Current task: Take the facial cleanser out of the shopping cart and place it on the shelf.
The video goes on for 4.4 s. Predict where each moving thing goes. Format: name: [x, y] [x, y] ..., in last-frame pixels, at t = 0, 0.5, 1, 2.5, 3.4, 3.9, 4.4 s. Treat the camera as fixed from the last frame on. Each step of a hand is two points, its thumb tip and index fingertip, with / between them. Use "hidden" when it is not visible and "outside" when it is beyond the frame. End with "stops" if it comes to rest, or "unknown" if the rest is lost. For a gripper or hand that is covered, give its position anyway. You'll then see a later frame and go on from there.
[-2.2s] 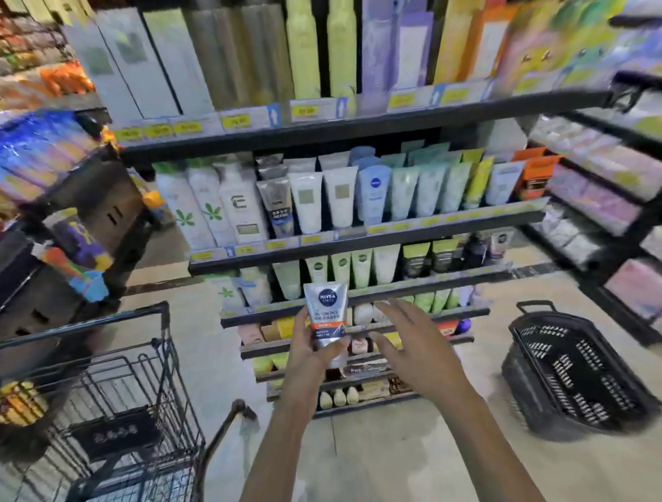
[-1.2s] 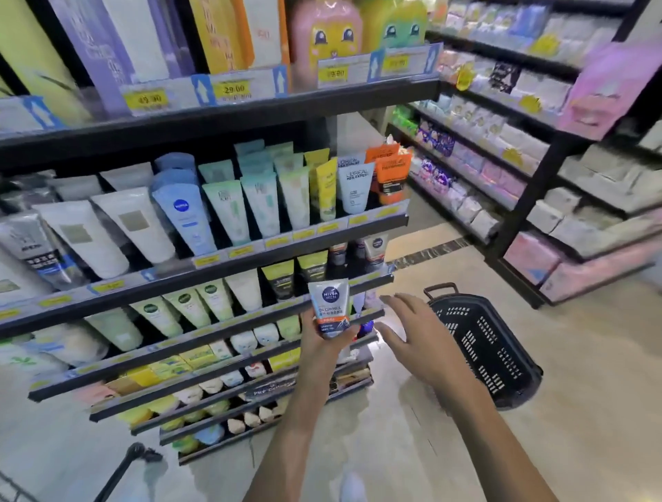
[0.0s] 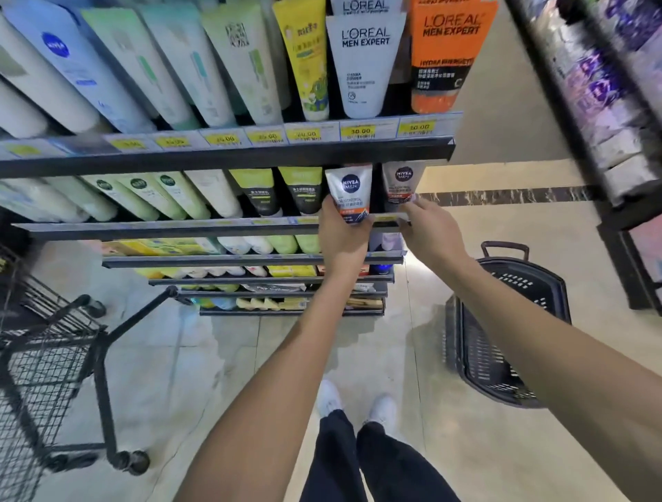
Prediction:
white Nivea Men facial cleanser tube: [351, 193] [356, 178] [360, 179] [358, 187] stops
left hand: [372, 213]/[344, 201] [376, 197]/[347, 185] [370, 201]/[345, 187] [333, 225]/[304, 204] [263, 101]/[245, 90] [268, 97]/[244, 96] [269, 101]/[242, 91]
right hand: [400, 219]/[402, 213] [409, 222]/[403, 217] [410, 220]/[405, 216] [400, 200]/[400, 188] [304, 87]/[338, 65] [297, 89]/[314, 87] [296, 89]/[329, 78]

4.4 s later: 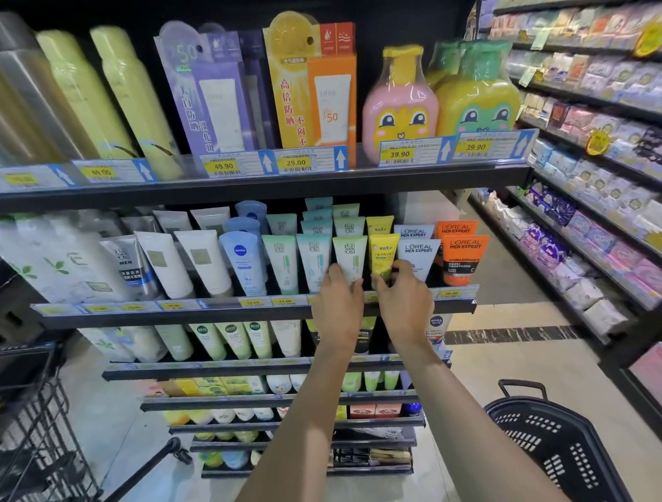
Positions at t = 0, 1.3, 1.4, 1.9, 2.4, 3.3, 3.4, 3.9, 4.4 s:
left hand: [358, 279]/[339, 272] [286, 284]/[274, 276] [281, 284]/[264, 274] [290, 279]/[271, 271] [294, 281]/[273, 279] [293, 286]/[273, 284] [290, 290]/[272, 283] [230, 334]/[210, 324] [149, 315]/[130, 308]
right hand: [376, 272]/[393, 266] [317, 283]/[336, 271] [312, 281]/[329, 269] [305, 278]/[323, 274] [307, 277]/[326, 275] [309, 284]/[325, 278] [311, 286]/[329, 276] [274, 314]/[288, 301] [197, 312]/[213, 300]

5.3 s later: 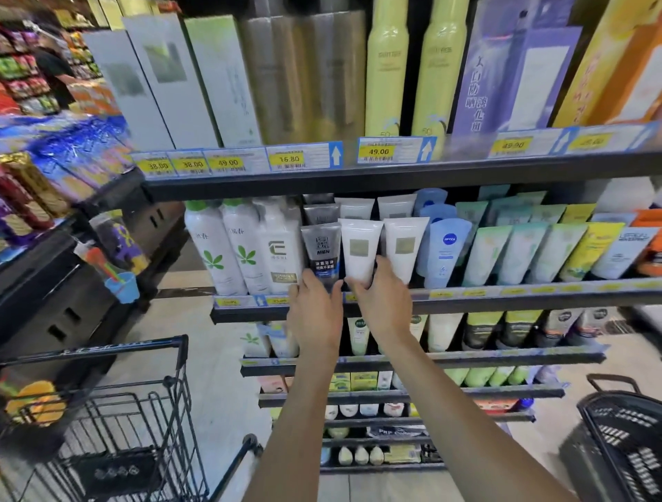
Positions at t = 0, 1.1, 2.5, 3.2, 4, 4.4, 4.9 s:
left hand: [339, 282]/[310, 277] [329, 288]/[311, 289] [415, 272]/[387, 265] [416, 273]/[394, 274] [418, 282]/[397, 277] [409, 331]/[391, 314] [373, 394]/[358, 384]
right hand: [348, 276]/[373, 265] [357, 283]/[370, 272] [431, 271]/[452, 263] [432, 271]/[452, 264] [442, 276]/[458, 267] [457, 322]/[460, 308] [421, 373]/[430, 357]

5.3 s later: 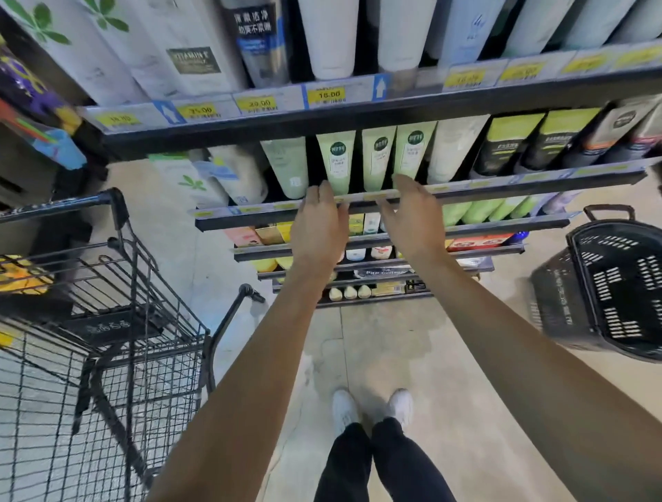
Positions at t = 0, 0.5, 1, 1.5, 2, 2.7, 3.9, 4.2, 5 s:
left hand: [344, 203]/[326, 186] [346, 189]/[320, 167] [342, 182]/[328, 179] [343, 183]/[327, 181] [338, 194]/[319, 177] [308, 185]/[273, 175] [306, 197]/[277, 180] [309, 210]/[279, 191] [470, 204]/[441, 182]
right hand: [381, 197]/[395, 181] [372, 182]/[386, 170] [365, 176]/[379, 171] [363, 175]/[381, 169] [390, 180]/[407, 170] [396, 166]/[422, 158] [398, 174]/[411, 171] [408, 179]/[422, 167] [525, 195]/[539, 183]

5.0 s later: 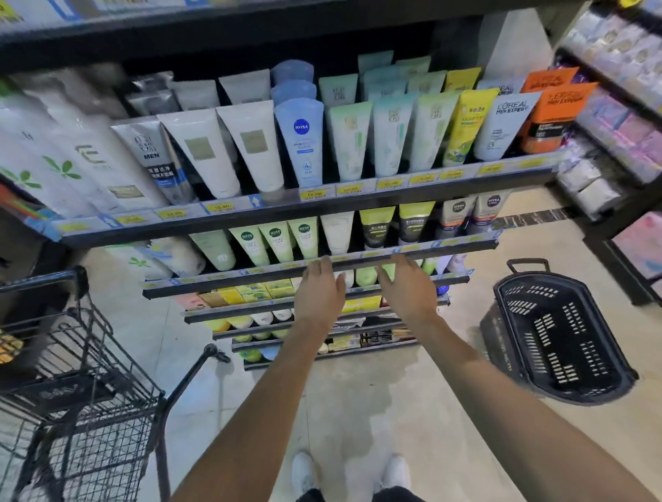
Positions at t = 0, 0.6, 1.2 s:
left hand: [341, 273]/[324, 256] [349, 245]/[323, 237] [348, 245]/[333, 244]
right hand: [380, 265]/[396, 255] [368, 237]/[392, 224] [366, 238]/[384, 231]

